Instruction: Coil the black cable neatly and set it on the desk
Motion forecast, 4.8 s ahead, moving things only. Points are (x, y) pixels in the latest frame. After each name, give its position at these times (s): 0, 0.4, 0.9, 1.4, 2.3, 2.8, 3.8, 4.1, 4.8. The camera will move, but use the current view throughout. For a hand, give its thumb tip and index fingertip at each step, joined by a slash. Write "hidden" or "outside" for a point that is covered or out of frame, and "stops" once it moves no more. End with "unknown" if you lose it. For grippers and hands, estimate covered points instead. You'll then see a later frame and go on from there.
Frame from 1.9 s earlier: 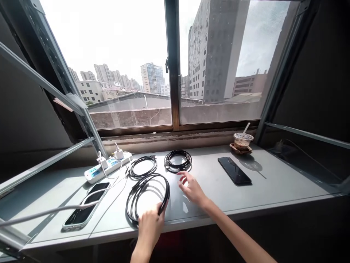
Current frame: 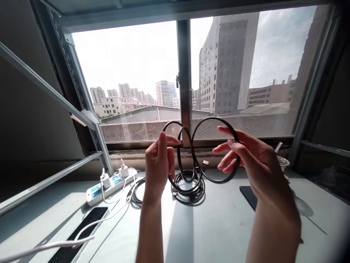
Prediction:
black coiled cable: (194, 152) (200, 144) (202, 154) (193, 152) (176, 159) (166, 166) (191, 146) (195, 153) (202, 149)
left hand: (168, 133)/(180, 146) (126, 135)/(140, 143) (178, 138)/(178, 139) (163, 142)/(163, 133) (121, 139)/(134, 145) (140, 133)/(148, 141) (165, 135)/(172, 144) (199, 151)/(202, 157) (185, 143)/(180, 135)
right hand: (228, 141)/(218, 129) (285, 129)/(288, 117) (234, 132)/(227, 127) (231, 129)/(220, 125) (233, 138)/(224, 132) (175, 151)/(176, 140) (204, 132)/(203, 121) (190, 138)/(192, 129) (215, 137)/(210, 129)

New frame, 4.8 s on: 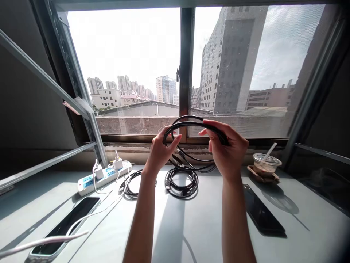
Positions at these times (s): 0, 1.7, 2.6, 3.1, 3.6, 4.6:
black coiled cable: (196, 142) (195, 123) (188, 141) (184, 142) (192, 138) (189, 149)
right hand: (210, 130)/(206, 122) (203, 123)/(198, 116) (204, 127)/(201, 121) (198, 130)/(196, 125) (212, 129)/(210, 125) (198, 131)/(196, 129)

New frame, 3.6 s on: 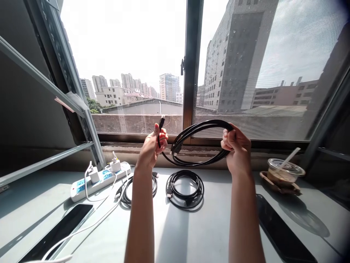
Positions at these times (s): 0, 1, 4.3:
black coiled cable: (200, 142) (196, 155) (187, 187)
left hand: (164, 123)/(166, 135) (188, 132)/(176, 156) (165, 182)/(165, 182)
right hand: (227, 132)/(223, 126) (208, 133)/(204, 130) (199, 183)/(196, 174)

